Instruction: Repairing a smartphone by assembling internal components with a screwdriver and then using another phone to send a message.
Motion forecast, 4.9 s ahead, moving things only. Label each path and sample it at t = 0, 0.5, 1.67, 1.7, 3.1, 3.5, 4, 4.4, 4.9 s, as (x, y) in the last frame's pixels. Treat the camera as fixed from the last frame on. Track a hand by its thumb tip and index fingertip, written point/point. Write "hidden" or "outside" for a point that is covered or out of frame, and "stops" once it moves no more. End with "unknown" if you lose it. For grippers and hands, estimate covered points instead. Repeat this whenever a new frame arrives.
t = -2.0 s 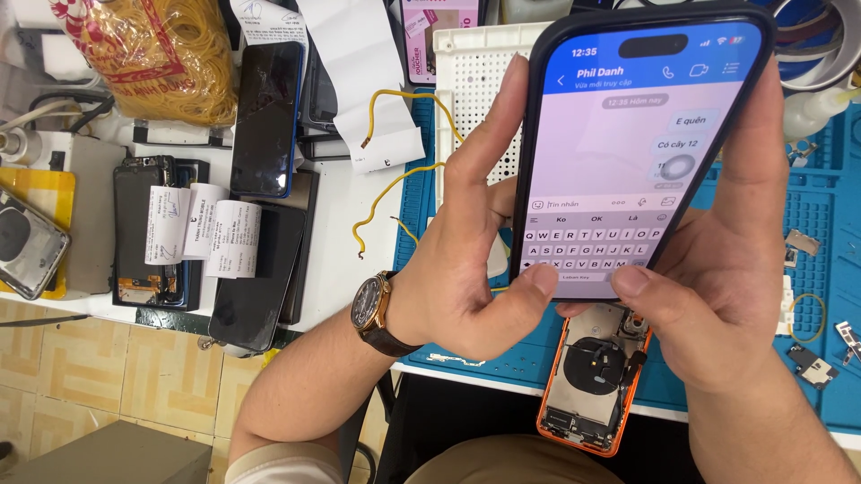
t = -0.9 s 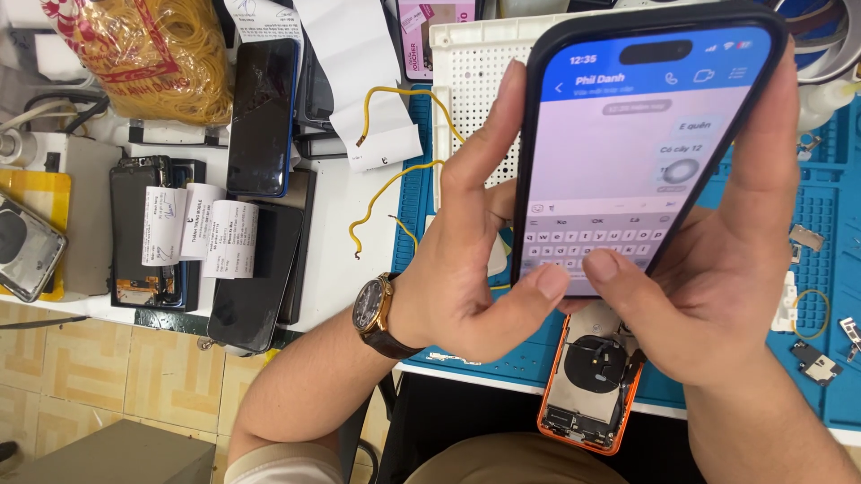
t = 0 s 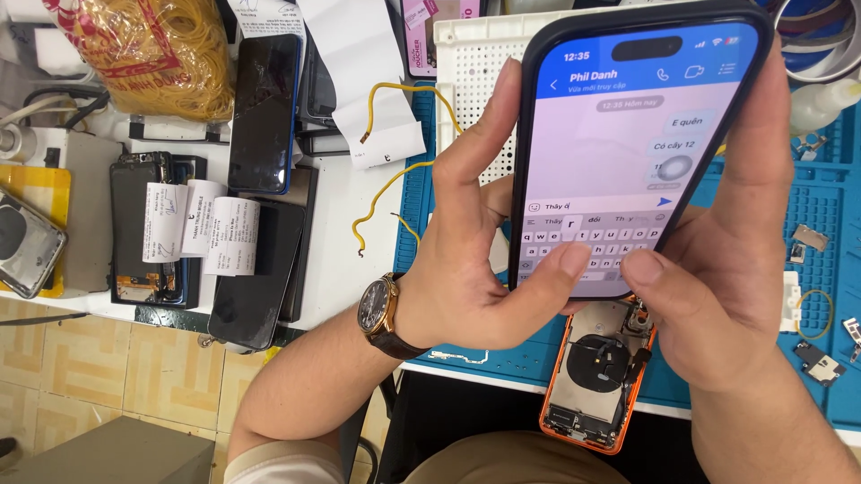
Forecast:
left hand: (578, 250)/(496, 94) (541, 264)/(500, 102) (576, 247)/(492, 97) (574, 250)/(490, 100) (560, 268)/(504, 106) (558, 262)/(502, 103) (556, 260)/(496, 102) (577, 293)/(503, 95) (559, 264)/(499, 112)
right hand: (629, 255)/(772, 68) (633, 272)/(788, 65) (614, 262)/(770, 75) (607, 271)/(771, 76) (633, 270)/(799, 70) (623, 269)/(796, 71) (618, 272)/(793, 68) (597, 273)/(802, 74) (607, 265)/(798, 77)

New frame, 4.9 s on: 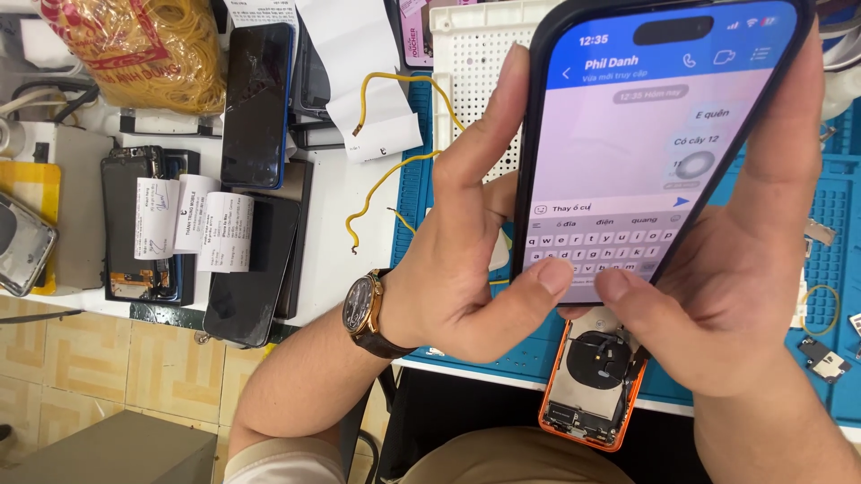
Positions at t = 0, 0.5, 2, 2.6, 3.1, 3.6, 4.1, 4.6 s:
left hand: (558, 261)/(496, 102) (555, 276)/(500, 105) (566, 265)/(496, 98) (578, 286)/(510, 105) (543, 266)/(502, 99) (559, 259)/(504, 97) (548, 256)/(498, 98) (563, 262)/(498, 94)
right hand: (609, 261)/(812, 62) (590, 263)/(816, 63) (624, 263)/(802, 63) (687, 240)/(808, 49) (605, 267)/(810, 49) (626, 251)/(805, 43) (663, 243)/(789, 41) (604, 251)/(799, 52)

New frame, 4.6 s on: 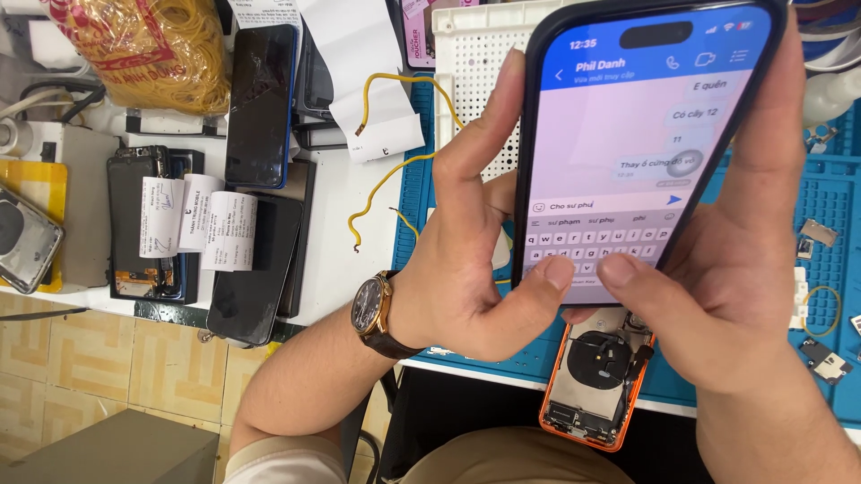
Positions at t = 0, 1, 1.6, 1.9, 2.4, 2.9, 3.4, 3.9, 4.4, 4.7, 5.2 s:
smartphone in dark case with lit screen: (630, 149) (625, 149) (635, 149) (626, 148) (629, 147) (626, 148) (633, 151) (629, 150) (629, 150) (632, 150) (647, 156)
left hand: (563, 260)/(499, 94) (556, 259)/(491, 94) (567, 266)/(495, 98) (591, 259)/(489, 89) (571, 269)/(496, 89) (559, 266)/(489, 91) (546, 264)/(497, 98) (555, 263)/(495, 94) (554, 265)/(491, 94) (552, 263)/(491, 94) (561, 284)/(512, 107)
right hand: (605, 250)/(798, 52) (615, 265)/(792, 49) (652, 232)/(801, 44) (587, 265)/(794, 58) (616, 238)/(789, 54) (581, 264)/(793, 54) (561, 266)/(796, 45) (587, 265)/(794, 54) (605, 261)/(792, 55) (604, 268)/(796, 51) (703, 214)/(809, 48)

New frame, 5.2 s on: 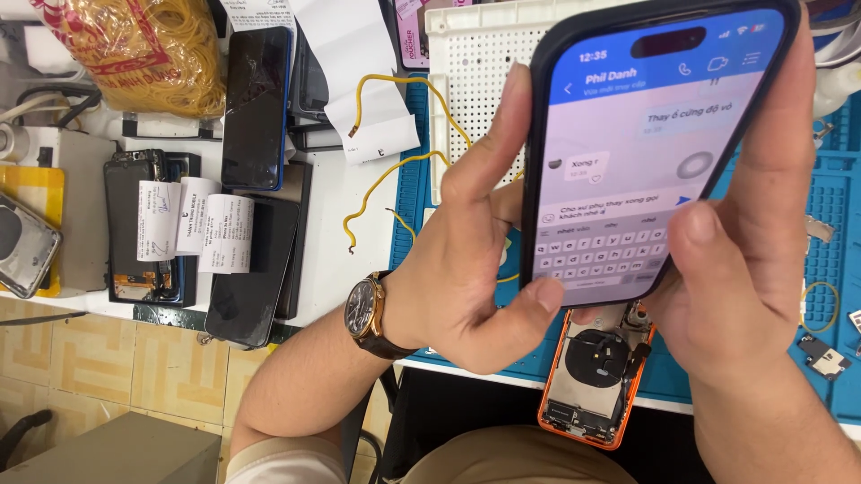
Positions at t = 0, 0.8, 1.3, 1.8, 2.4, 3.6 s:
smartphone in dark case with lit screen: (640, 153) (627, 149) (629, 151) (622, 151) (628, 150) (553, 173)
left hand: (556, 282)/(505, 106) (545, 268)/(487, 99) (551, 268)/(489, 99) (548, 269)/(479, 100) (542, 265)/(493, 98) (428, 211)/(415, 68)
right hand: (697, 210)/(801, 42) (608, 255)/(791, 51) (636, 257)/(787, 43) (597, 273)/(792, 52) (586, 268)/(792, 54) (691, 195)/outside

